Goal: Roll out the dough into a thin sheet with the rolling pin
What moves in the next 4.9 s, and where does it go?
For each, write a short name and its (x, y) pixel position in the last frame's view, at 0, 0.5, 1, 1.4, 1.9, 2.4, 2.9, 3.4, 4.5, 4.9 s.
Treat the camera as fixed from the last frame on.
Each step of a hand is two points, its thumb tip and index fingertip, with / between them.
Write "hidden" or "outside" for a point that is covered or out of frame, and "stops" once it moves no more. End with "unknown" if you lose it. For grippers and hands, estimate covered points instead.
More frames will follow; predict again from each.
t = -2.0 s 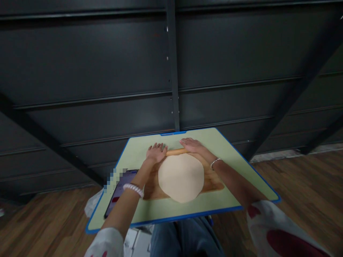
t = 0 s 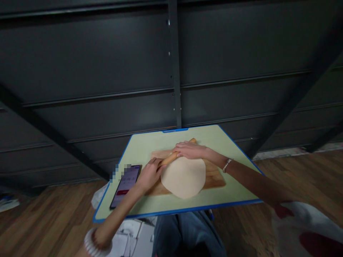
wooden rolling pin: (175, 155) (172, 160) (172, 157) (173, 157) (173, 163) (175, 167) (172, 162) (174, 159) (177, 169) (172, 164)
left hand: (164, 165)/(164, 162) (167, 168)/(159, 158) (161, 158)/(158, 154) (160, 158)/(157, 153) (158, 175)/(158, 168) (167, 175)/(163, 169) (169, 167)/(160, 159) (159, 153)/(154, 148) (169, 184)/(158, 170) (162, 165)/(153, 157)
right hand: (177, 155)/(173, 154) (176, 158)/(172, 159) (175, 154)/(173, 157) (176, 156)/(173, 156) (178, 163)/(175, 160) (176, 169)/(170, 166) (168, 164)/(162, 157) (162, 154)/(160, 150) (174, 174)/(164, 171) (162, 162)/(159, 157)

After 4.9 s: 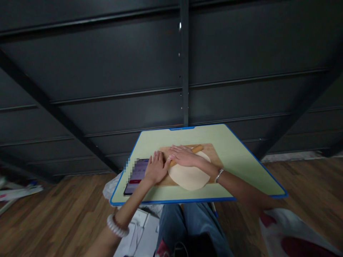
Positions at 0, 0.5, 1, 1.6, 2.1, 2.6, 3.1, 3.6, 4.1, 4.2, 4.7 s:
wooden rolling pin: (180, 159) (177, 155) (177, 153) (181, 163) (180, 159) (176, 153) (173, 151) (178, 156) (183, 161) (186, 157) (218, 152)
left hand: (170, 160)/(162, 152) (164, 150)/(160, 145) (163, 149)/(163, 144) (176, 175)/(172, 162) (177, 169)/(170, 157) (168, 153)/(160, 147) (161, 149)/(160, 147) (173, 164)/(171, 154) (190, 196)/(194, 178) (191, 193)/(195, 177) (184, 184)/(191, 180)
right hand: (171, 157)/(167, 152) (165, 148)/(164, 145) (165, 142)/(166, 139) (182, 162)/(177, 154) (180, 155)/(174, 151) (170, 147)/(169, 143) (169, 138)/(171, 138) (178, 151)/(175, 147) (189, 162)/(188, 158) (191, 160)/(191, 155) (220, 152)/(214, 156)

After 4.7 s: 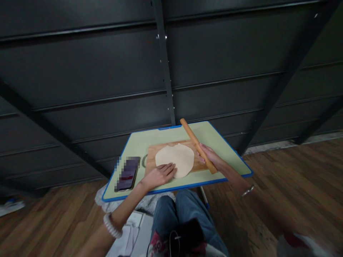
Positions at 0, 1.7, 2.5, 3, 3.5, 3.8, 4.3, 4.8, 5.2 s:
wooden rolling pin: (197, 144) (210, 147) stops
right hand: (199, 144)/(195, 149) (207, 149)/(205, 149) stops

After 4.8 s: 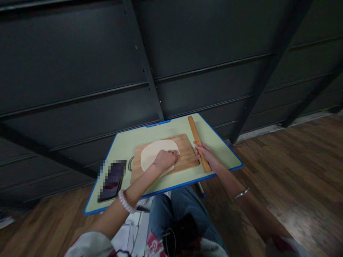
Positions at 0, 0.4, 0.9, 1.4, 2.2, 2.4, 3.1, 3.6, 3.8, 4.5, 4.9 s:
wooden rolling pin: (199, 143) (199, 143) (199, 143) (199, 143) (198, 143) (196, 144) (192, 166) (190, 156) (190, 151) (191, 165) (191, 162)
left hand: (177, 156)/(174, 156) (174, 156)/(174, 157) (175, 157)/(176, 157) (176, 165)/(178, 153) (175, 167)/(178, 159) (172, 168)/(177, 160) (170, 162)/(172, 151) (176, 151)/(173, 142) (176, 142)/(175, 137) (173, 166)/(175, 154) (174, 161)/(176, 150)
right hand: (195, 145)/(194, 144) (195, 145)/(194, 145) (195, 145)/(194, 145) (194, 145)/(194, 145) (194, 146)/(195, 146) (193, 145)/(194, 147) (190, 168)/(182, 159) (191, 156)/(186, 152) (189, 149)/(187, 144) (193, 174)/(188, 162) (192, 167)/(189, 157)

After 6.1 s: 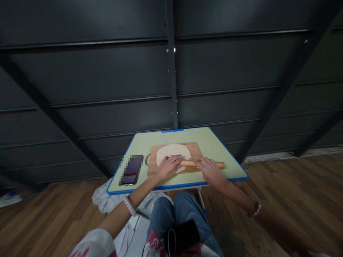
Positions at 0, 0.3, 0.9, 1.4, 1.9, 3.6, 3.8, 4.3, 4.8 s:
wooden rolling pin: (194, 163) (176, 163) (170, 160) (169, 154) (168, 152) (170, 158) (169, 155) (170, 152) (170, 148)
left hand: (179, 166)/(183, 159) (164, 169)/(167, 163) (171, 163)/(169, 154) (167, 148)/(166, 144) (163, 144)/(159, 139) (174, 156)/(167, 148) (173, 148)/(167, 145) (173, 144)/(170, 145) (168, 140)/(168, 142)
right hand: (204, 168)/(192, 161) (185, 164)/(175, 160) (174, 159)/(171, 153) (172, 146)/(169, 143) (170, 141)/(172, 139) (173, 161)/(173, 149) unknown

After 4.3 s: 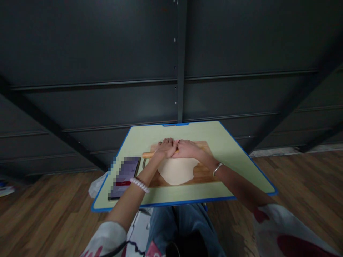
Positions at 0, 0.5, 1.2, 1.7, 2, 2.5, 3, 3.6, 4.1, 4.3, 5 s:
wooden rolling pin: (174, 152) (174, 147) (174, 153) (175, 159) (176, 164) (178, 168) (195, 141) (194, 147) (192, 141) (180, 146) (171, 147)
left hand: (178, 142)/(173, 142) (172, 137)/(171, 139) (176, 141)/(168, 137) (177, 153)/(174, 152) (177, 163)/(175, 158) (170, 192)/(174, 175) (169, 180)/(169, 166) (169, 182)/(169, 167) stops
right hand: (171, 155)/(174, 147) (169, 149)/(176, 146) (171, 157)/(170, 148) (174, 165)/(174, 159) (176, 168)/(172, 163) (179, 171)/(176, 165) (183, 143)/(188, 150) (178, 155)/(185, 157) (173, 152)/(181, 154) (165, 154)/(172, 156) (158, 157)/(168, 161)

